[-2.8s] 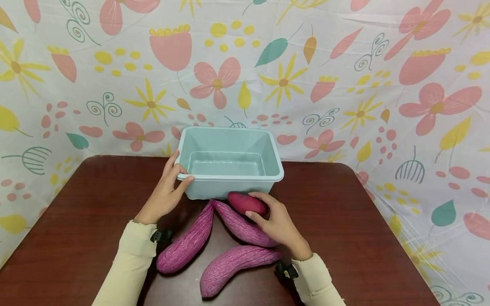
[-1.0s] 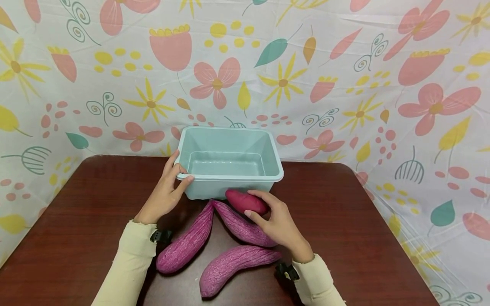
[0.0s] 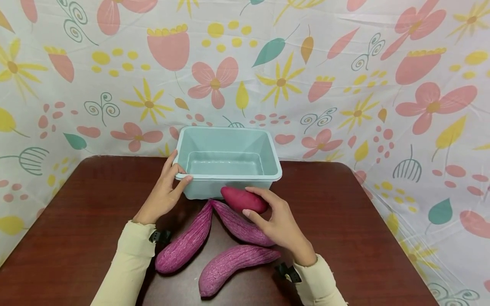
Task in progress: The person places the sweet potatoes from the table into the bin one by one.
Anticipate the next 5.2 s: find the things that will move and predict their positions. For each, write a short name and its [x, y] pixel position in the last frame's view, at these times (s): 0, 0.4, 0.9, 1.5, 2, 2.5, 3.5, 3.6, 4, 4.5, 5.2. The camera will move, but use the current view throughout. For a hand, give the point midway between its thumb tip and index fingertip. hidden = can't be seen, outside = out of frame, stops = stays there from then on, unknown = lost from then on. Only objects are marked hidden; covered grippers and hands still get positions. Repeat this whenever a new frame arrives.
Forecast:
small dark red sweet potato: [244, 201] [245, 197] [249, 189] [246, 179] [245, 167] [238, 157] [234, 149] [235, 149] [209, 166] stops
right hand: [252, 201] [253, 199] [258, 191] [255, 181] [254, 168] [247, 157] [242, 148] [242, 148] [245, 145] [246, 145] [249, 156]

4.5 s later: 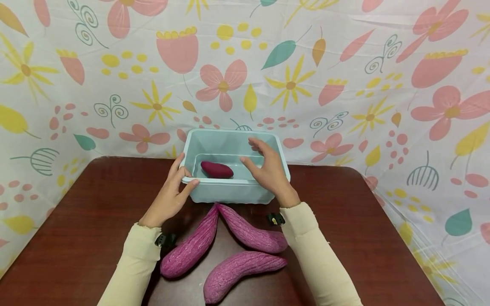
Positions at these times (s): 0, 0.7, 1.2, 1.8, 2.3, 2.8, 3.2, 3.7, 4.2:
right hand: [253, 149] [257, 161] [261, 176] [267, 194] [269, 207] [270, 217] [265, 222] [261, 230] [260, 232]

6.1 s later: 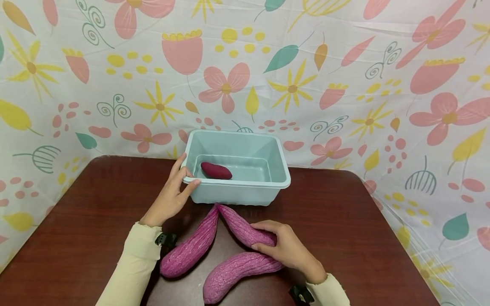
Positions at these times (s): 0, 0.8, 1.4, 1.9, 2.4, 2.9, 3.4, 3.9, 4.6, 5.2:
long purple ridged sweet potato: [247, 233] [247, 230] [246, 226] [244, 223] [243, 218] [242, 209] [238, 200] [235, 190] [232, 178] [236, 168]
right hand: [259, 236] [261, 234] [261, 231] [258, 228] [261, 222] [259, 214] [254, 205] [251, 196] [248, 184] [250, 174]

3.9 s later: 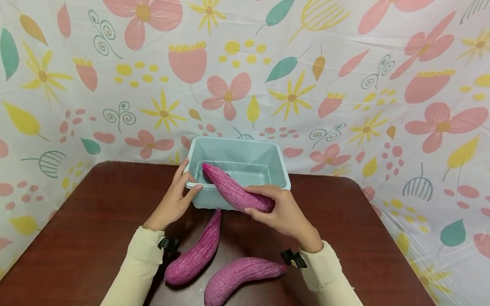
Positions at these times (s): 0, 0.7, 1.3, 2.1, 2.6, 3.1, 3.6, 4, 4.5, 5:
long purple ridged sweet potato: [237, 195] [234, 183] [238, 173] [237, 164] [241, 164] [247, 163] [235, 181] stops
right hand: [253, 201] [249, 189] [251, 180] [249, 168] [253, 168] [258, 165] [261, 164] [259, 167] [259, 179] [259, 195]

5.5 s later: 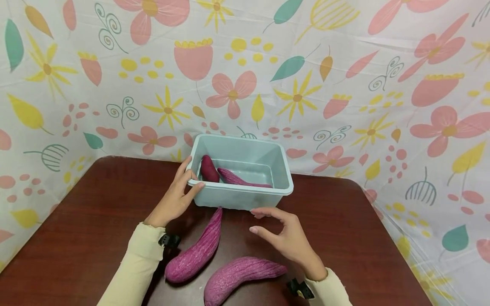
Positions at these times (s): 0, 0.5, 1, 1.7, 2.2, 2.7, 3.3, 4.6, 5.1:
curved light purple sweet potato: [238, 271] [238, 271] [238, 271] [238, 271] [238, 271] [238, 271] [237, 271] [237, 260] [239, 254]
right hand: [260, 221] [257, 236] [252, 246] [249, 257] [247, 262] [245, 266] [244, 270] [245, 257] [248, 252]

